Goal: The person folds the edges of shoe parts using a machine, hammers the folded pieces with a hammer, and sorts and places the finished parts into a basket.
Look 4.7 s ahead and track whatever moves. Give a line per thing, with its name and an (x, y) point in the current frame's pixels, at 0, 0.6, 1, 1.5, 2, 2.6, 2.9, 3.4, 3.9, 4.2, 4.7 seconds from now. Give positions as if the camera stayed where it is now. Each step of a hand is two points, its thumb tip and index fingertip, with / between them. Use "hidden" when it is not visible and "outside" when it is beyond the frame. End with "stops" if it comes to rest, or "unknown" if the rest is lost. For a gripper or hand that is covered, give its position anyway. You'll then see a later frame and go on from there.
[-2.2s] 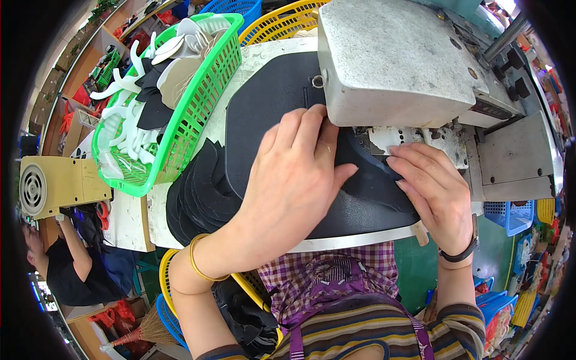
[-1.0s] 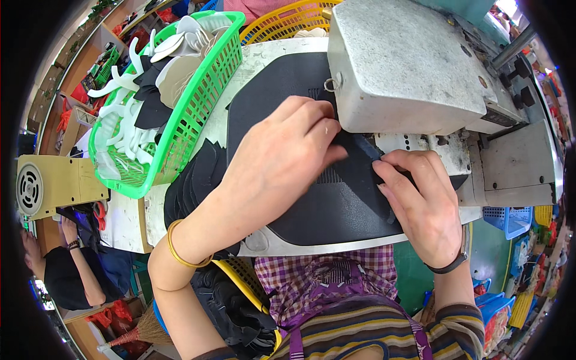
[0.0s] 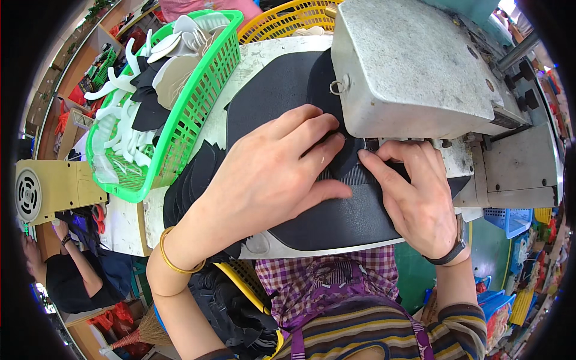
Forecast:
curved black shoe piece: (326, 101) (276, 88) (252, 115) (224, 209) hidden hidden hidden hidden hidden hidden hidden
stack of curved black shoe pieces: (193, 187) (193, 187) (193, 187) (203, 220) (206, 209) (203, 220) (212, 239) (340, 251) (291, 245) (225, 229) (210, 193)
curved black shoe piece: hidden hidden hidden hidden hidden hidden hidden hidden hidden (520, 88) (502, 64)
left hand: (333, 190)/(333, 143) (354, 211)/(329, 131) (337, 243)/(316, 155) (208, 186)/(196, 174) (171, 200)/(178, 201) (196, 228)/(194, 206) (225, 257)/(214, 230) (330, 271)/(292, 222) (268, 256)/(260, 210) (197, 228)/(197, 202) (164, 215)/(155, 211)
right hand: (389, 189)/(370, 157) (389, 190)/(372, 156) (367, 224)/(354, 185) (311, 287)/(295, 282) (204, 189)/(237, 180) (212, 225)/(236, 201) (220, 281)/(207, 246) (327, 269)/(314, 246) (272, 252)/(255, 215) (247, 253)/(242, 211) (547, 132)/(547, 121)

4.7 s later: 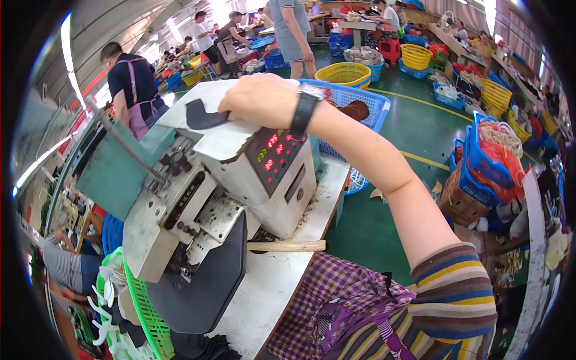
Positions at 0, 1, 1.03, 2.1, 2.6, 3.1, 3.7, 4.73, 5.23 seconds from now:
curved black shoe piece: (209, 117) (270, 324) (270, 323) (288, 317) (290, 315) (290, 317) (290, 313) stops
hammer with wooden handle: (279, 246) (272, 242) (273, 244) (293, 274) (283, 274) (283, 272) (282, 275) (279, 275) (278, 280)
left hand: outside (275, 329)/(268, 315) (278, 327)/(269, 314) (277, 310)/(271, 299) (276, 310)/(271, 300) (275, 309)/(267, 301) (276, 310)/(271, 301) (276, 311)/(272, 303) (276, 316)/(272, 301)
right hand: (230, 116)/(225, 112) (273, 245)/(256, 241) (274, 246)/(256, 241) (290, 286)/(285, 280) (281, 287)/(276, 282) (285, 286)/(278, 284) (283, 282)/(272, 282) stops

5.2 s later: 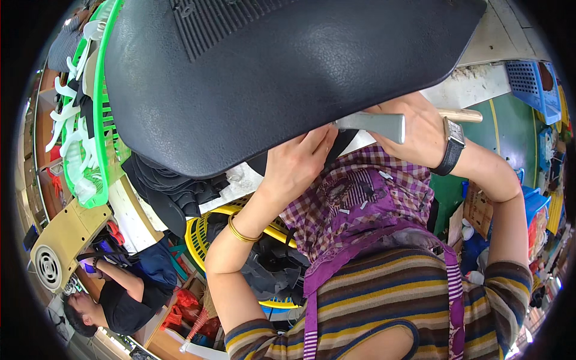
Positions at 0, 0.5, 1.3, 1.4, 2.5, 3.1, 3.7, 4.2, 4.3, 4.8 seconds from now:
curved black shoe piece: (333, 151) (337, 148) (316, 156) (315, 156) (334, 158) (322, 158) (297, 165) (307, 165) (310, 163) (326, 153)
hammer with wooden handle: (402, 122) (408, 118) (412, 128) (412, 127) (409, 142) (415, 129) (393, 142) (395, 149) (398, 152) (420, 129)
left hand: (319, 150)/(334, 127) (320, 150)/(336, 127) (330, 127)/(329, 120) (329, 127)/(328, 120) (331, 126)/(331, 119) (327, 136)/(327, 123) (314, 118)/(310, 115) (319, 127)/(321, 115) (313, 135)/(323, 120) (324, 143)/(328, 131)
right hand: (375, 120)/(362, 110) (379, 122)/(366, 111) (384, 128)/(370, 109) (385, 128)/(370, 110) (389, 142)/(375, 125) (383, 132)/(375, 121) (337, 154)/(341, 138) (343, 151)/(347, 141) (351, 158)/(348, 144) (386, 130)/(379, 118)

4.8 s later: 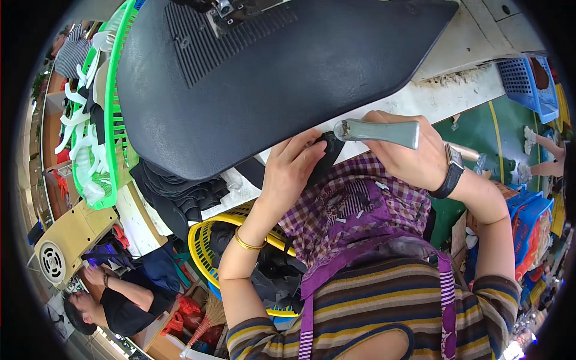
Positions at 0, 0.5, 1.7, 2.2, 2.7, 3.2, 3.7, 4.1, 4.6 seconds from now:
curved black shoe piece: (320, 164) (328, 165) (273, 182) (280, 177) (275, 169) (275, 166) (292, 167) (305, 135) (305, 137)
hammer with wooden handle: (407, 138) (402, 139) (401, 133) (405, 120) (385, 128) (384, 121) (410, 116) (412, 111) (386, 117)
left hand: (318, 155)/(321, 143) (314, 165)/(321, 151) (322, 167)/(332, 150) (330, 180)/(329, 153) (321, 173)/(328, 146) (323, 171)/(329, 144) (327, 180)/(329, 166) (304, 132)/(296, 124) (304, 135)/(296, 127)
right hand: (374, 140)/(367, 129) (375, 139)/(357, 119) (372, 138)/(353, 119) (367, 121)/(354, 104) (355, 137)/(339, 126) (352, 132)/(347, 127) (375, 120)/(374, 117) (380, 115)/(386, 113) (352, 125)/(344, 119)

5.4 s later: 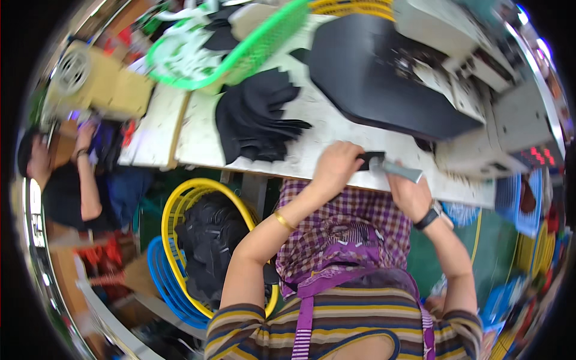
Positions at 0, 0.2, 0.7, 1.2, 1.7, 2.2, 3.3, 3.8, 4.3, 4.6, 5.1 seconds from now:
stack of curved black shoe pieces: (256, 119) (256, 119) (256, 119) (256, 119) (256, 119) (263, 119) (267, 127) (325, 185) (374, 186) (365, 177) (318, 152)
curved black shoe piece: (360, 164) (349, 164) (339, 169) (312, 173) (267, 116) (270, 96) hidden hidden hidden hidden hidden
hammer with wooden handle: (409, 184) (427, 179) stops
thin white rubber band: (341, 133) (341, 133) hidden hidden hidden hidden hidden hidden (325, 144) (303, 146) (261, 151)
left hand: (360, 162)/(361, 152) (352, 155)/(350, 148) (329, 160)/(326, 156) (305, 140)/(310, 140) (247, 96)/(251, 87) (225, 110)/(228, 117) (254, 157)/(243, 134) (307, 207)/(287, 170) (325, 148)/(326, 138) (317, 179)/(325, 171) (259, 157)/(260, 149)
right hand: (398, 174)/(394, 169) (405, 166)/(406, 161) (358, 160)/(356, 142) (327, 174)/(324, 165) (307, 138)/(291, 129) (266, 108)/(291, 111) (264, 124)/(256, 126) (313, 201)/(305, 196) (388, 201)/(346, 179) (363, 197)/(342, 177) (322, 138)/(293, 137)

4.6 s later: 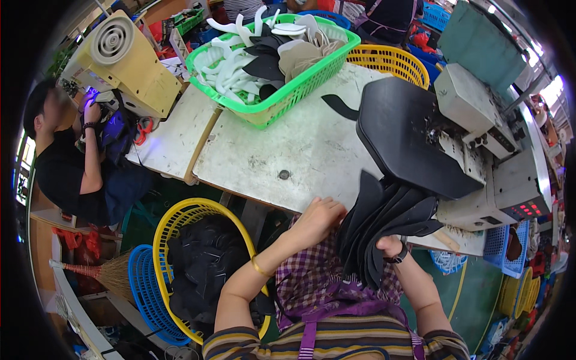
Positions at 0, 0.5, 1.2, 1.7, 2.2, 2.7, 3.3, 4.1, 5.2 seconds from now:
stack of curved black shoe pieces: (378, 225) (339, 197) (304, 191) (304, 163) (296, 177) (206, 156) (211, 153) stops
thin white rubber band: (327, 189) (291, 188) (232, 155) (298, 182) (287, 205) hidden hidden hidden hidden
wide black fabric piece: hidden hidden hidden hidden hidden hidden (266, 298) (243, 258) (221, 267)
left hand: (333, 222)/(343, 216) (285, 193)/(289, 186) (239, 156)/(242, 139) (253, 230)/(265, 218) (285, 212)/(255, 179) (169, 158)/(177, 157) (235, 291)/(237, 295) (191, 306)/(198, 305) (223, 280)/(231, 278)
right hand: (377, 243)/(358, 223) (349, 186)/(319, 180) (301, 189)/(295, 180) (284, 166)/(280, 168) (280, 187)/(279, 182) (267, 173)/(257, 163) (255, 292)/(259, 277) (259, 258)/(256, 259) (246, 284)/(230, 288)

